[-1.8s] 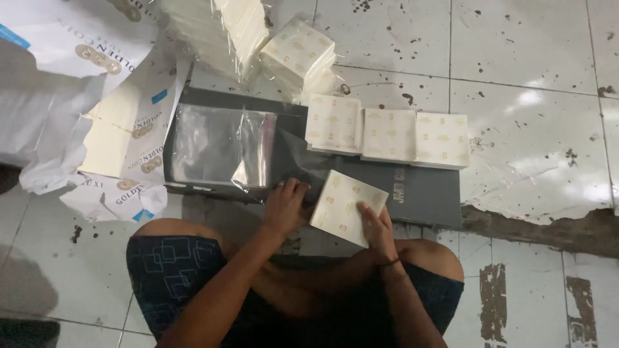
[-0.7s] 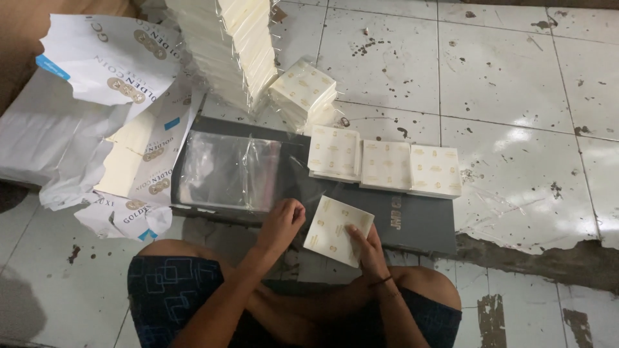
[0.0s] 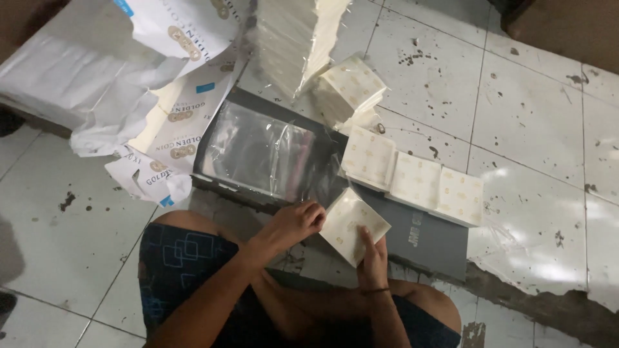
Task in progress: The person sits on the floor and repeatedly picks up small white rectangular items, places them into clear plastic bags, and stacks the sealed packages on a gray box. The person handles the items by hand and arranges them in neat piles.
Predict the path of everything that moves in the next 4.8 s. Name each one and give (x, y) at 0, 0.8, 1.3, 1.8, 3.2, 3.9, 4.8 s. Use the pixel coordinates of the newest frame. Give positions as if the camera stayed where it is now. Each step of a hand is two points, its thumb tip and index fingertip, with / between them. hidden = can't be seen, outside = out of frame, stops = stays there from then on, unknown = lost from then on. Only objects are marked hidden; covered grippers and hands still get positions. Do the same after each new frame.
stack of white patterned paper squares: (352, 225) (340, 215) (355, 222) (373, 237) (351, 217) (364, 224) (361, 231)
clear plastic bag: (325, 184) (309, 171) (321, 178) (354, 198) (353, 209) (363, 218) (360, 225)
left hand: (320, 222)/(317, 225) (305, 204)/(302, 208) (317, 212)/(313, 218) (348, 226)/(345, 227) (348, 238)/(343, 227) (339, 201)/(340, 203) (341, 209)/(343, 202)
right hand: (364, 228)/(366, 220) (346, 216)/(357, 207) (365, 228)/(371, 223) (382, 245)/(383, 241) (363, 242)/(361, 224) (379, 255)/(374, 235) (390, 257)/(381, 235)

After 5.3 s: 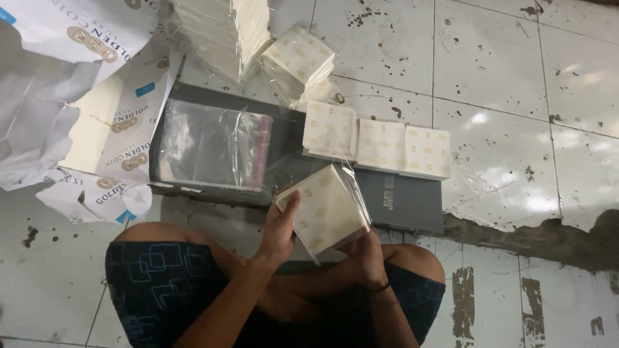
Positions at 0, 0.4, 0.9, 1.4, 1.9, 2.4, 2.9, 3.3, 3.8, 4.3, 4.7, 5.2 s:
stack of white patterned paper squares: (322, 210) (318, 210) (316, 209) (315, 209) (314, 210) (316, 210) (321, 208) (329, 205) (337, 220) (328, 229) (323, 230) (319, 213)
clear plastic bag: (320, 204) (317, 204) (315, 204) (314, 204) (314, 205) (316, 205) (321, 204) (330, 203) (338, 215) (331, 222) (323, 223) (323, 205)
left hand: (296, 194)/(300, 186) (293, 193)/(296, 186) (293, 192)/(296, 185) (293, 192)/(298, 184) (291, 192)/(293, 188) (296, 190)/(294, 189) (308, 190)/(302, 194) (329, 211)/(318, 211) (314, 190)/(312, 181) (317, 206)/(311, 212) (319, 207)/(308, 213) (307, 194)/(302, 201)
right hand: (362, 230)/(348, 213) (355, 232)/(345, 215) (342, 235)/(339, 210) (332, 239)/(334, 211) (322, 246)/(344, 205) (326, 223)/(333, 211) (323, 221)/(332, 210) (331, 221)/(338, 209) (351, 226)/(349, 206) (341, 222)/(346, 195) (341, 204)/(345, 200) (392, 193)/(398, 177)

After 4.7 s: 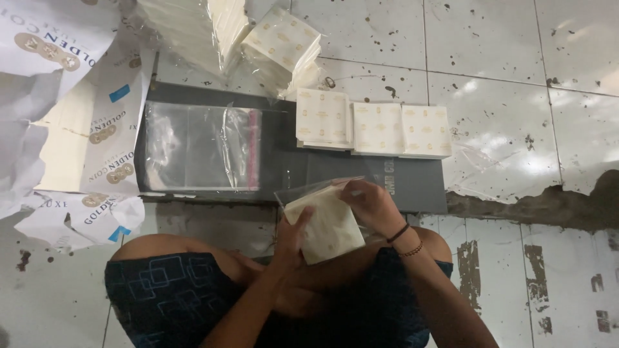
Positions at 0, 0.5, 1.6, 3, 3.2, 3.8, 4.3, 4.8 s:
stack of white patterned paper squares: (324, 225) (319, 209) (358, 175) (356, 185) (361, 179) (346, 185) (302, 184) (270, 175)
clear plastic bag: (323, 217) (322, 200) (363, 172) (358, 180) (364, 174) (348, 176) (303, 170) (263, 161)
left hand: (317, 203)/(307, 208) (304, 192)/(299, 197) (346, 192)/(332, 151) (358, 208)/(339, 162) (346, 194)/(338, 170) (333, 154)/(323, 160) (273, 146)/(274, 151) (226, 136)/(227, 139)
right hand: (340, 197)/(344, 191) (393, 182)/(398, 165) (366, 201)/(392, 165) (369, 199)/(383, 169) (375, 195)/(380, 175) (363, 172)/(363, 164) (321, 169)/(319, 160) (289, 159)/(295, 145)

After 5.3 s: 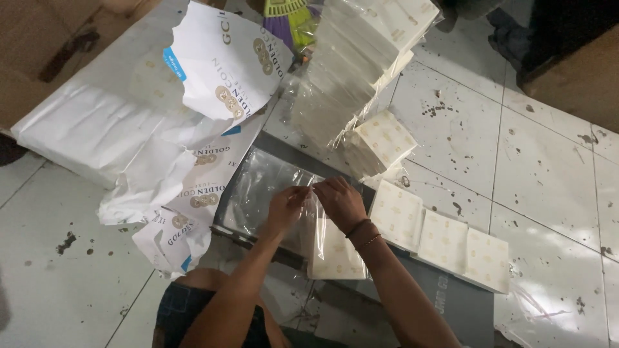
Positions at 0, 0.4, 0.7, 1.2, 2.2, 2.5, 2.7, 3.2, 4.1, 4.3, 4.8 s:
stack of white patterned paper squares: (338, 248) (338, 247) (339, 246) (339, 249) (342, 247) (342, 249) (339, 248) (358, 251) (408, 274) (408, 284) (407, 297)
clear plastic bag: (336, 237) (336, 235) (336, 230) (338, 237) (340, 230) (342, 234) (338, 234) (360, 243) (409, 271) (411, 277) (411, 288)
left hand: (304, 186)/(307, 186) (307, 192)/(309, 189) (303, 194)/(305, 192) (309, 193)/(310, 189) (308, 191)/(305, 190) (315, 209)/(302, 210) (314, 227)/(303, 227) (321, 237)/(324, 239) (386, 288)/(377, 254) (414, 277)/(401, 265) (400, 269)/(383, 266)
right hand: (315, 189)/(316, 187) (311, 189)/(316, 189) (349, 177)/(351, 171) (321, 195)/(320, 194) (550, 340)/(552, 337) (431, 280)/(427, 277) (375, 243)/(371, 242) (397, 258)/(390, 258) (417, 292)/(427, 290) (416, 299)/(426, 282) (430, 293)/(427, 288)

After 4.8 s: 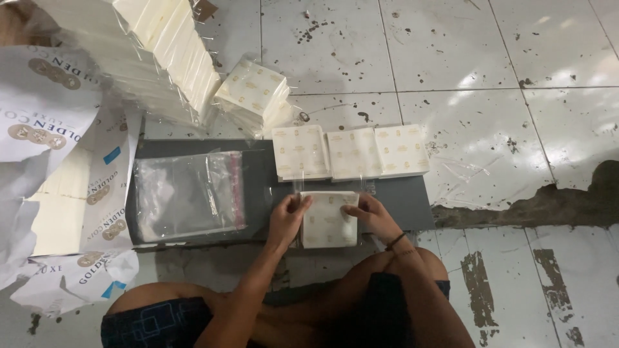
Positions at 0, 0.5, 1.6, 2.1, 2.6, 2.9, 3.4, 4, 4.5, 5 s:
left hand: (310, 199)/(304, 204) (304, 189)/(302, 190) (293, 178)/(294, 180) (287, 179)/(287, 182) (290, 178)/(291, 182) (292, 178)/(290, 182) (301, 183)/(296, 183) (294, 183)/(293, 182) (293, 192)/(284, 188) (294, 208)/(281, 207)
right hand: (342, 206)/(343, 203) (347, 189)/(347, 190) (359, 159)/(354, 167) (365, 160)/(360, 161) (353, 176)/(354, 177) (354, 172)/(350, 174) (341, 187)/(348, 184) (354, 182)/(350, 179) (356, 189)/(356, 185) (358, 202)/(363, 192)

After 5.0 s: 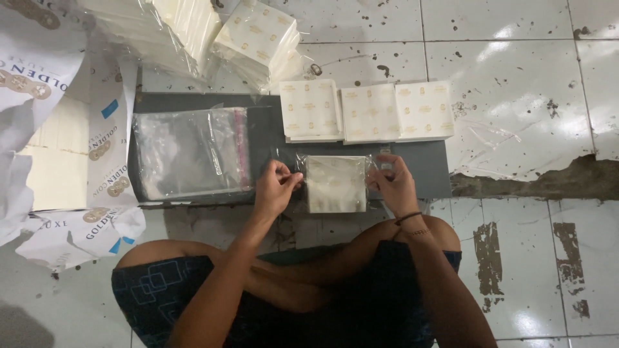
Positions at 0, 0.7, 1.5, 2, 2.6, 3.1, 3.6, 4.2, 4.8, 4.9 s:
stack of white patterned paper squares: (337, 184) (336, 182) (341, 189) (343, 190) (346, 170) (346, 175) (339, 182) (272, 162) (241, 23) (241, 23)
clear plastic bag: (337, 183) (336, 181) (341, 189) (343, 190) (346, 170) (346, 175) (339, 182) (272, 162) (241, 23) (241, 23)
left hand: (302, 174)/(288, 172) (312, 169)/(295, 163) (314, 169)/(319, 169) (307, 167)/(318, 178) (330, 177)/(326, 160) (335, 184)/(318, 148) (325, 172)/(319, 177) (229, 168)/(236, 166) (221, 146)/(222, 136) (225, 147)/(223, 137)
right hand: (372, 170)/(378, 159) (355, 171)/(367, 170) (386, 162)/(371, 159) (403, 158)/(366, 150) (355, 182)/(366, 156) (357, 190)/(367, 154) (346, 181)/(358, 149) (298, 185)/(290, 172) (256, 28)/(266, 46) (259, 28)/(275, 43)

